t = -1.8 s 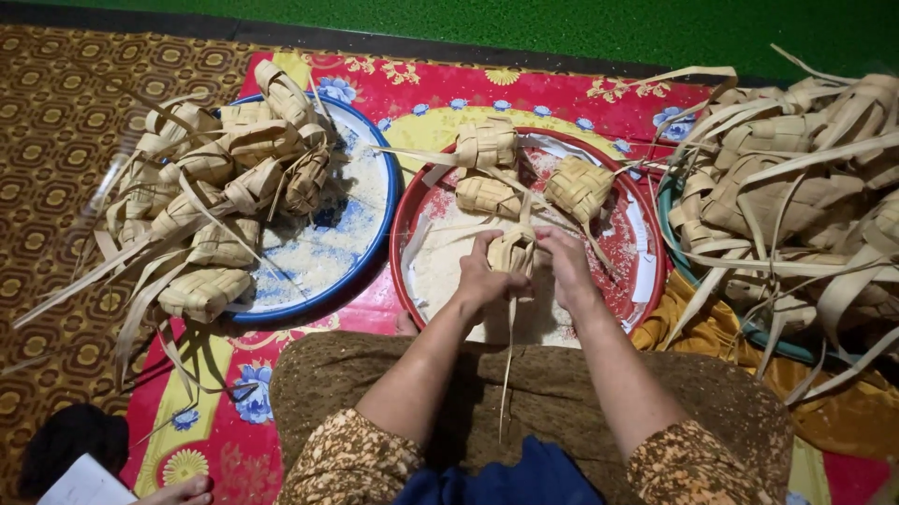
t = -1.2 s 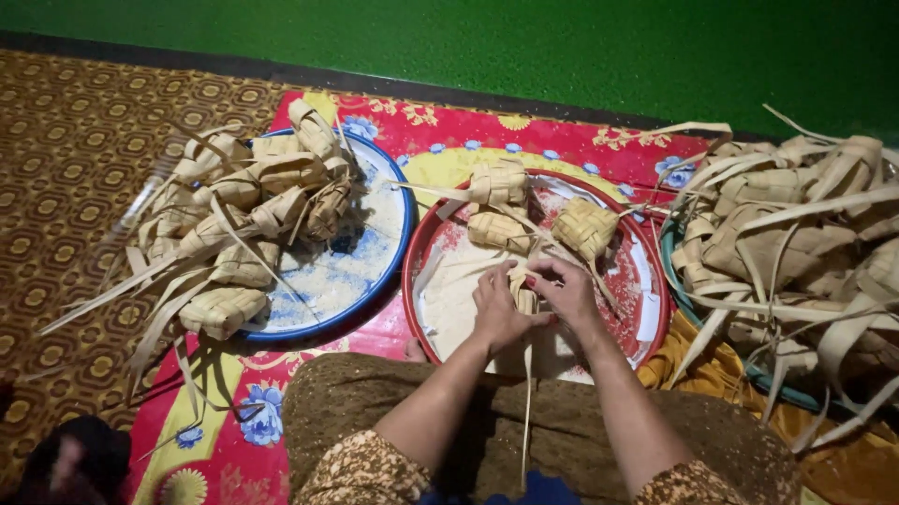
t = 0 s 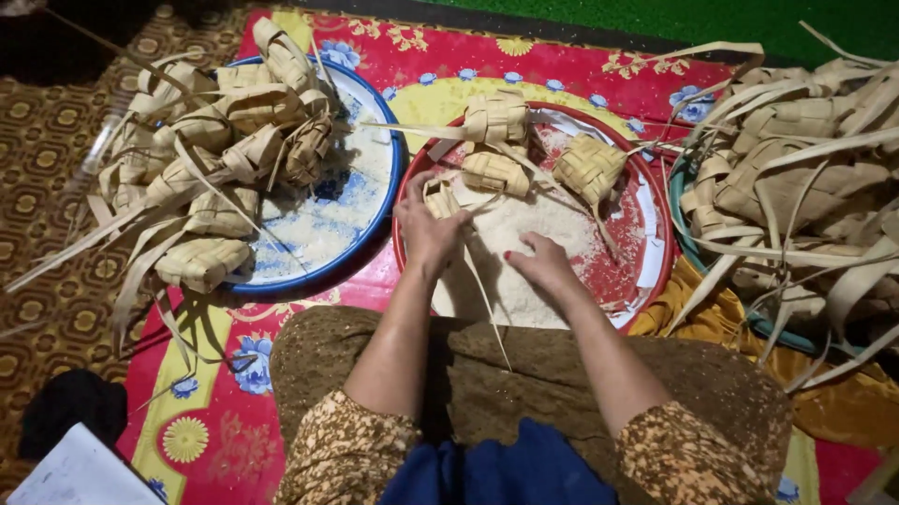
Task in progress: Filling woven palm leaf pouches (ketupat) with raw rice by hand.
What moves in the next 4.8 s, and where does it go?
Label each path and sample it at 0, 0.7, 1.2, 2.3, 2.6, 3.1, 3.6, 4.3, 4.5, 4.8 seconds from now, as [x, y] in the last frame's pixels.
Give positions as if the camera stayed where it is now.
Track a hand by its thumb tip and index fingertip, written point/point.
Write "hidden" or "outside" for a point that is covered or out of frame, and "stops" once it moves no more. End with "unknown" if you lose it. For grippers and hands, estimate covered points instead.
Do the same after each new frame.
woven palm leaf pouch: [442, 203] [427, 174] [433, 187] [517, 251] [524, 248] [522, 249] [517, 254] [522, 244] stops
left hand: [476, 218]/[436, 172] [464, 189]/[415, 138] [467, 205]/[424, 152] [533, 286]/[520, 222] [537, 283]/[530, 209] [538, 280]/[531, 218] [534, 282]/[528, 223] stops
right hand: [501, 256]/[518, 240] [470, 256]/[479, 242] [465, 256]/[467, 242] [518, 241]/[522, 232] [531, 234]/[531, 231] [563, 241]/[580, 247] [602, 178]/[577, 175] [548, 233]/[552, 225] [544, 249]/[560, 236] [537, 253]/[554, 237]

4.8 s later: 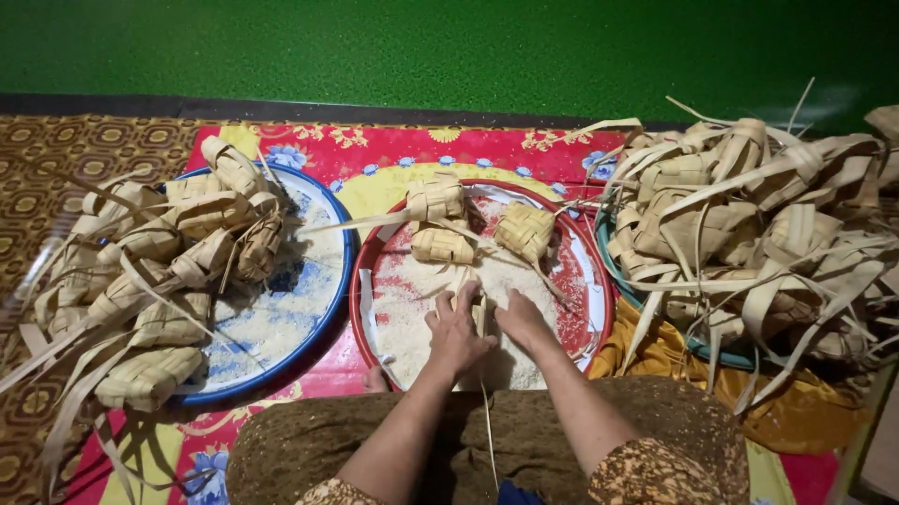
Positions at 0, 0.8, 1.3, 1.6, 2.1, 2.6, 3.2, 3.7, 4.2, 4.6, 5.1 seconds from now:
right hand: [493, 312]/[507, 294] [542, 231]/[518, 237] [498, 306]/[509, 292] [512, 267]/[505, 268] [525, 233]/[500, 241] [497, 294]/[502, 288] [506, 255]/[488, 257] [470, 315]/[478, 323] [475, 321]/[475, 318] [489, 316]/[484, 308] [536, 341]/[532, 318]

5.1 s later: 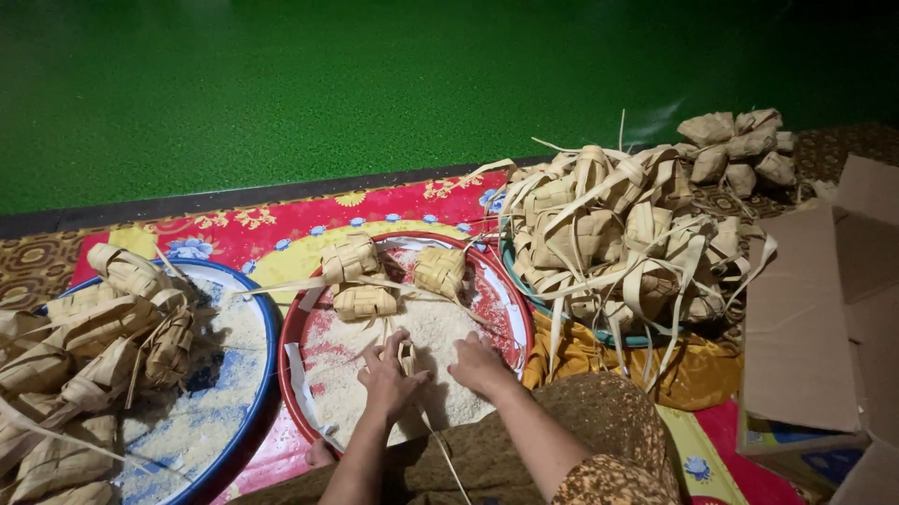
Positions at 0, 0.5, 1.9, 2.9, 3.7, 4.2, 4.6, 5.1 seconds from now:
right hand: [460, 370]/[453, 349] [452, 363]/[451, 354] [427, 371]/[433, 370] [423, 318]/[413, 318] [446, 353]/[447, 329] [447, 355]/[447, 329] [495, 369]/[508, 378] [700, 468]/[692, 461]

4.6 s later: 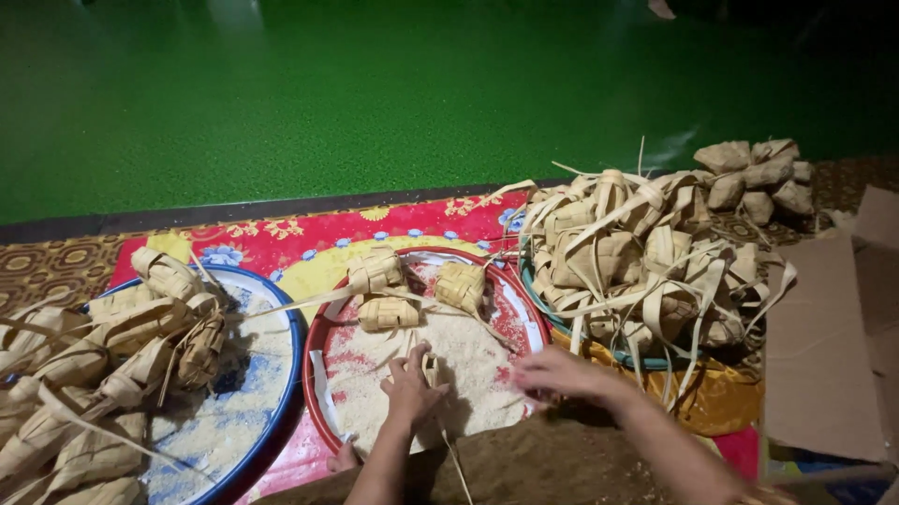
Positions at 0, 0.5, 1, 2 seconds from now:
right hand: [513, 381]/[526, 391] [716, 494]/[707, 487] [707, 458]/[678, 435] [513, 476]/[483, 466]

